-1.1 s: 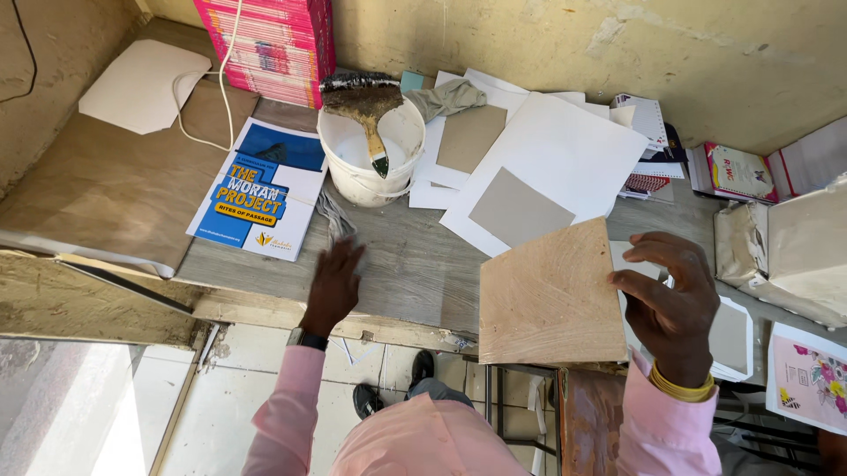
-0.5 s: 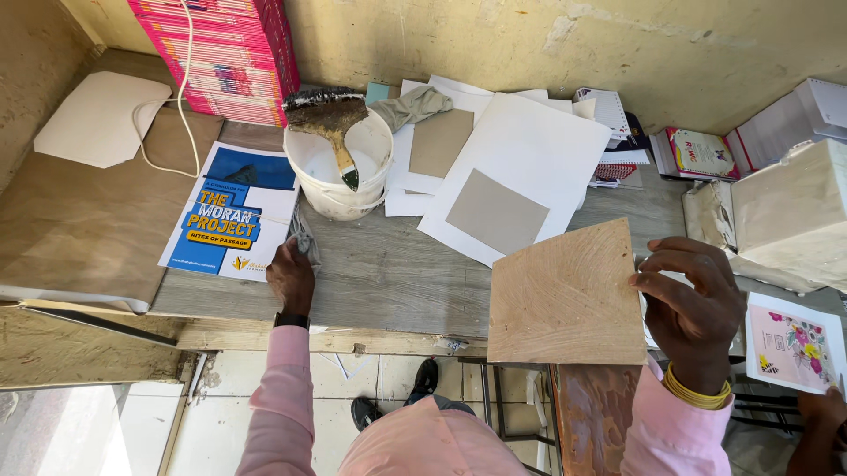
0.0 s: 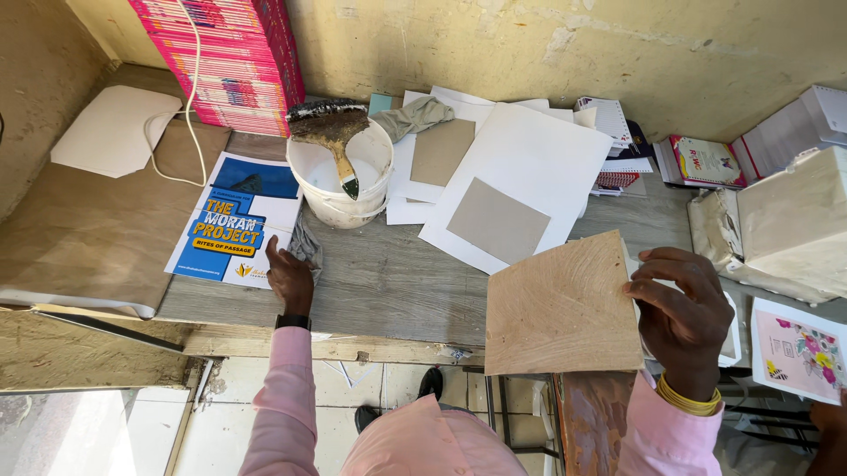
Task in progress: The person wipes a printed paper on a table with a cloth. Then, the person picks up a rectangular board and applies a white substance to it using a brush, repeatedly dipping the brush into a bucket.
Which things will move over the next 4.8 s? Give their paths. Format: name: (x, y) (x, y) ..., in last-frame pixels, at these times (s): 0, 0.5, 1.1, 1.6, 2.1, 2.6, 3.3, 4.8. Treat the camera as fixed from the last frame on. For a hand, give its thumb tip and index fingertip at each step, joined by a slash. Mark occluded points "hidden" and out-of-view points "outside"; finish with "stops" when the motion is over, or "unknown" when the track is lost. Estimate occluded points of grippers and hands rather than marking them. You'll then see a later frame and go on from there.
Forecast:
rectangular wooden board: (562, 308) (566, 321) (558, 339) (550, 335) (545, 337) (575, 341) (603, 271) (668, 254)
grey wiping cloth: (304, 243) (308, 248) (305, 245) (303, 247) (302, 247) (298, 245) (299, 253) (291, 270)
left hand: (280, 254)/(275, 239) (323, 277)/(309, 259) (307, 264)/(303, 279) (293, 262)/(298, 282) (326, 281)/(308, 273) (307, 263)/(305, 284) (294, 283)/(304, 298) (404, 271)/(392, 252)
right hand: (640, 278)/(632, 296) (647, 294)/(636, 311) (638, 317)/(627, 330) (630, 310)/(615, 325) (623, 311)/(609, 327) (659, 320)/(644, 335) (681, 242)/(673, 259) (758, 235)/(745, 245)

